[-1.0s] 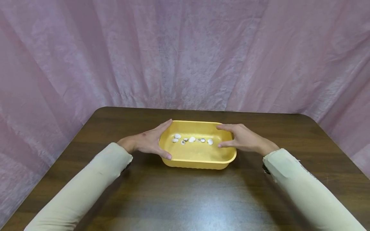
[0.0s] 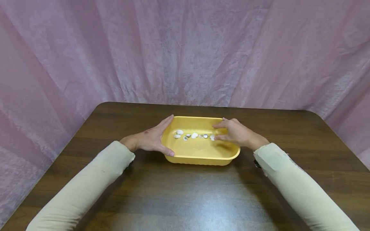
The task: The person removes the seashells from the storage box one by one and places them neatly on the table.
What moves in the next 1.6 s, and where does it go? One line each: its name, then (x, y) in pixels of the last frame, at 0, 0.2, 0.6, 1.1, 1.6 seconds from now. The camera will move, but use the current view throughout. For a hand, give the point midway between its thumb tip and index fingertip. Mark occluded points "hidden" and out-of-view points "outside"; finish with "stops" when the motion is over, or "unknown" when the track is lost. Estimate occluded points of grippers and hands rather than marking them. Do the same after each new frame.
right hand: (211, 133) (210, 134) (212, 140) (209, 142) (208, 142)

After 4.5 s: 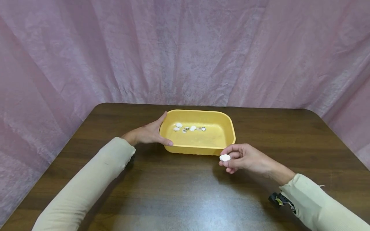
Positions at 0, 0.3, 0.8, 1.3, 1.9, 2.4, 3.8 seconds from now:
white seashell: (225, 157) (224, 160) (222, 162) (218, 164) (217, 165) (215, 167) (215, 167)
right hand: (220, 161) (220, 162) (217, 164) (214, 165) (213, 167) (213, 168) (217, 152)

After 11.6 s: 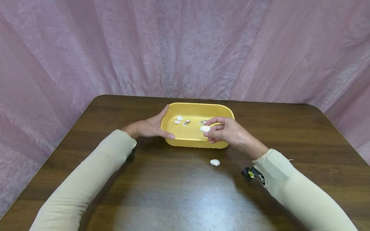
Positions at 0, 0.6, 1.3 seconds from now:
white seashell: (205, 128) (205, 133) (203, 140)
right hand: (203, 131) (203, 135) (202, 142)

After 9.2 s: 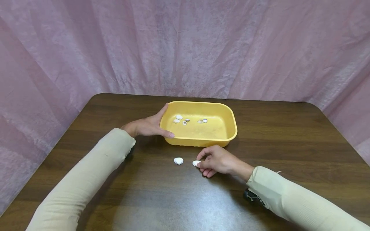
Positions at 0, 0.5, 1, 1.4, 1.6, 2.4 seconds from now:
right hand: (195, 164) (190, 163) (189, 163) (192, 157) (193, 150) (185, 129)

